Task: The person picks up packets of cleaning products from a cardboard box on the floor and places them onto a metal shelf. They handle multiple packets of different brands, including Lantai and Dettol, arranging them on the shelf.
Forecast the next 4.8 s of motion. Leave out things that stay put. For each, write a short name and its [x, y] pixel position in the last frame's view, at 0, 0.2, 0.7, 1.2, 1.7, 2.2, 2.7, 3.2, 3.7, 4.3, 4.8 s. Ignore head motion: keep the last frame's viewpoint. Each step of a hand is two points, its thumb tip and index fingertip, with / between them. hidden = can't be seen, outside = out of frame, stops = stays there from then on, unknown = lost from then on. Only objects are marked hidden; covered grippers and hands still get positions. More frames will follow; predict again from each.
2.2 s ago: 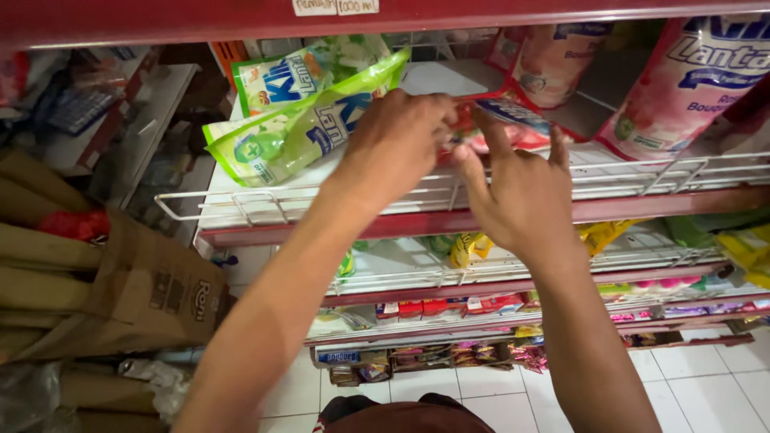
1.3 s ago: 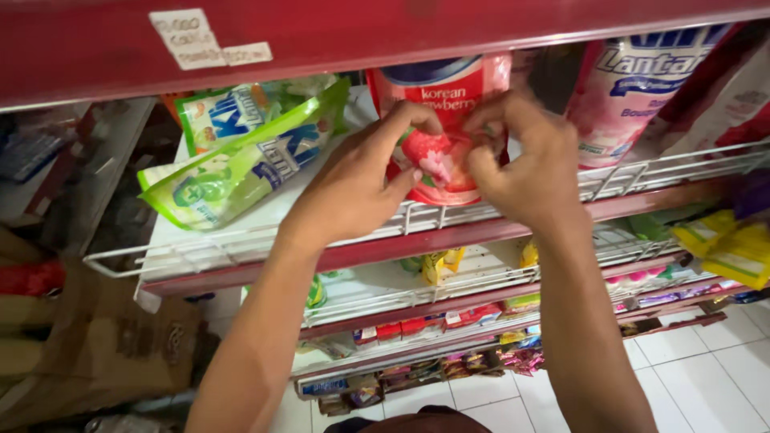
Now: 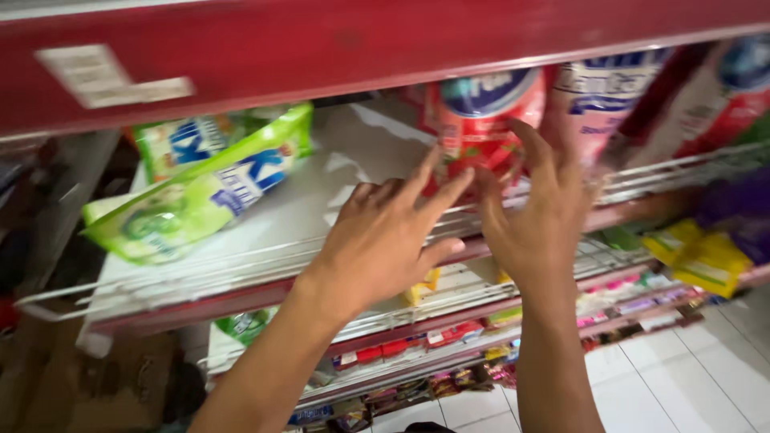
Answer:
red strawberry cleaner pouch: [487, 126] [507, 151] stops
lime green Klin Lantai pouch with blue banner: [205, 192] [205, 192] [243, 192] [223, 188] [334, 183] [405, 165] [378, 172] [401, 171] stops
green Klin Lantai pouch with orange label: [205, 137] [205, 137] [205, 137] [205, 137] [205, 137] [205, 137] [205, 137] [205, 137] [186, 160] [125, 172] [75, 216]
left hand: [458, 249]/[467, 173] [354, 243]/[342, 188] [199, 212]/[202, 200] [161, 167]/[156, 154] [291, 204]/[263, 169] [307, 216]/[311, 202] [298, 221]/[293, 207] [188, 308]/[173, 266] [91, 223]/[92, 203] [51, 218]/[53, 204] outside
right hand: [479, 173]/[517, 124] [418, 205]/[429, 185] [262, 225]/[248, 158] [274, 210]/[327, 227] [333, 182]/[346, 139] [397, 175]/[430, 177] [388, 165]/[436, 138] [226, 265]/[231, 255] [81, 277]/[118, 246] [89, 252]/[112, 210] [19, 273]/[52, 167]

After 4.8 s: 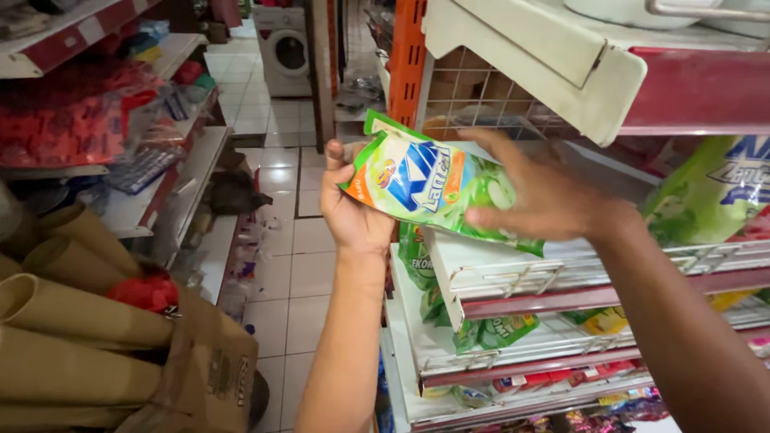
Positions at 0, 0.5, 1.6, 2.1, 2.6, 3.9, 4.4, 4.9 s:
lime green Klin Lantai pouch with blue banner: [716, 190] [716, 190] [716, 190] [716, 190] [703, 173] outside outside hidden
green Klin Lantai pouch with orange label: [436, 184] [500, 180] [696, 189] [709, 193] [709, 193] outside outside outside
left hand: [351, 168]/[337, 146] [460, 192]/[420, 166] [705, 260]/[692, 204] outside outside/[735, 227] outside outside outside
right hand: [462, 226]/[467, 135] [523, 134]/[539, 126] [693, 202]/[736, 187] [768, 241]/outside [763, 225]/outside outside outside outside

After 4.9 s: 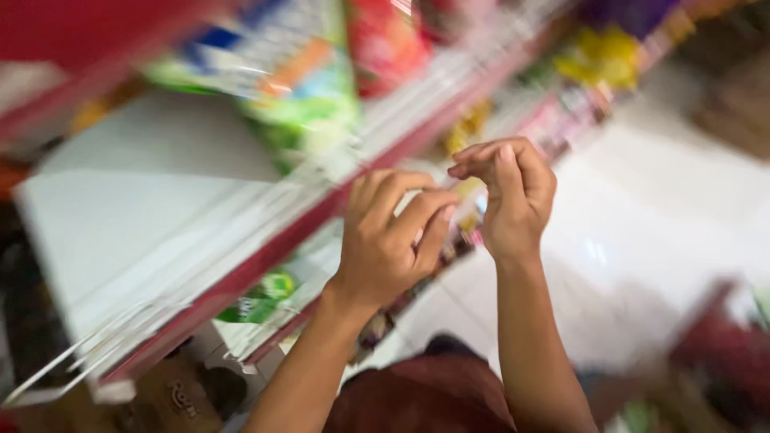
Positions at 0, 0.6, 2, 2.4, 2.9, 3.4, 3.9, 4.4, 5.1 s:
green Klin Lantai pouch with orange label: hidden [711, 409] [634, 377] [617, 361] [656, 348] [633, 368] [636, 377] [647, 356] [677, 355]
grey checked cloth: hidden outside [644, 415] [631, 419] [705, 404] outside outside outside [712, 391]
left hand: [445, 207]/[448, 198] [570, 415]/[572, 416] [609, 388]/[606, 377] [622, 350]/[631, 362] [646, 324]/[665, 348] [616, 333]/[630, 362] [650, 365]/[635, 376] [681, 332]/[670, 361] [710, 326]/[708, 364]
right hand: [507, 147]/[480, 156] outside [590, 416]/[589, 416] [597, 429]/[595, 428] [663, 415]/[667, 419] [680, 428]/outside [644, 413]/outside outside [613, 371]/[629, 387]

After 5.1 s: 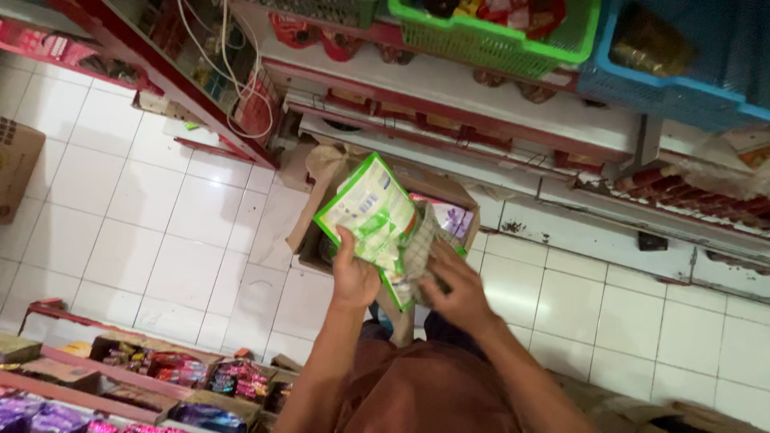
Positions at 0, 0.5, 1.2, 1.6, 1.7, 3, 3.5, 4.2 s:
green Klin Lantai pouch with orange label: [375, 226] [407, 232] [344, 222] [331, 238] [328, 241] [395, 237] [433, 218] [384, 250]
grey checked cloth: [421, 247] [461, 259] [403, 196] [426, 220] [430, 208] [439, 364] stops
left hand: [339, 223]/[370, 204] [373, 206]/[389, 207] [328, 242]/[356, 217] [279, 250]/[307, 218] [278, 253]/[307, 223] [376, 229]/[372, 225] [405, 209]/[376, 195] [349, 256]/[364, 223]
right hand: [423, 272]/[427, 253] [435, 248]/[437, 230] [385, 269]/[379, 235] [445, 239]/[452, 219] [446, 228]/[468, 200] [437, 262]/[446, 238] [467, 226]/[459, 203] [433, 222]/[431, 184]

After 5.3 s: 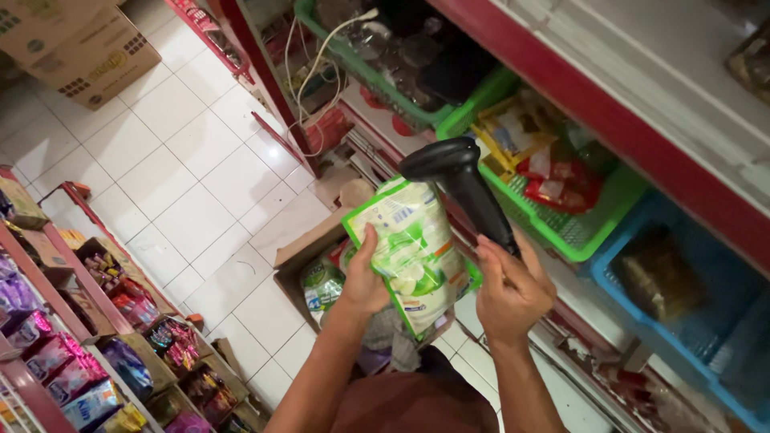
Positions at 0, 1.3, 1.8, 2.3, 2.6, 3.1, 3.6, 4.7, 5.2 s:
green Klin Lantai pouch with orange label: [411, 255] [382, 270] [372, 255] [369, 254] [355, 244] [320, 247] [420, 278] [277, 323] outside
black barcode scanner: [461, 186] [451, 239] [423, 277] [422, 281] [432, 259] [395, 248] hidden [368, 309] [368, 309]
left hand: [371, 224]/[411, 214] [357, 261]/[377, 260] [342, 244]/[367, 238] [341, 245]/[365, 238] [320, 247]/[337, 228] [285, 254]/[304, 243] [398, 327]/[409, 303] [247, 376]/[243, 371] outside
right hand: [491, 249]/[493, 239] [417, 251]/[430, 237] [408, 298]/[416, 281] [407, 302]/[414, 284] [417, 279]/[422, 269] [396, 262]/[403, 257] [436, 279]/[437, 242] [303, 279]/[312, 286] outside

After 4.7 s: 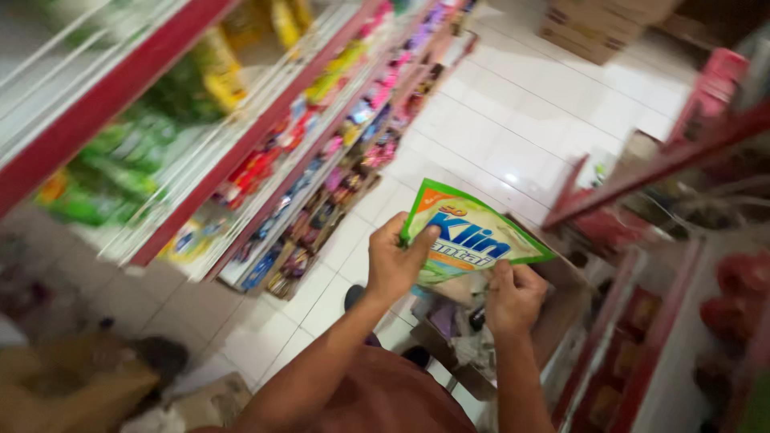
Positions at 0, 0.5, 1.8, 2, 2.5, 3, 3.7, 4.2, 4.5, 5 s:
green Klin Lantai pouch with orange label: [467, 244] [272, 245] [281, 120] [300, 146] [245, 198] [246, 183] [247, 176] [253, 174] [275, 158] [214, 90]
left hand: [436, 229]/[436, 225] [230, 244]/[236, 238] [185, 202]/[174, 164] [142, 115]/[124, 88] [181, 82]/[155, 47] [189, 76]/[159, 60] [191, 56]/[158, 55] [179, 50]/[143, 27] [139, 65]/[135, 34] [149, 101]/[157, 90]
right hand: [502, 258]/[494, 269] [322, 301]/[340, 243] [279, 163]/[280, 139] [291, 161]/[277, 134] [273, 143]/[196, 93] [270, 137]/[210, 91] [259, 123]/[201, 88] [271, 145]/[214, 127] [276, 128]/[256, 106] [268, 119]/[245, 76]

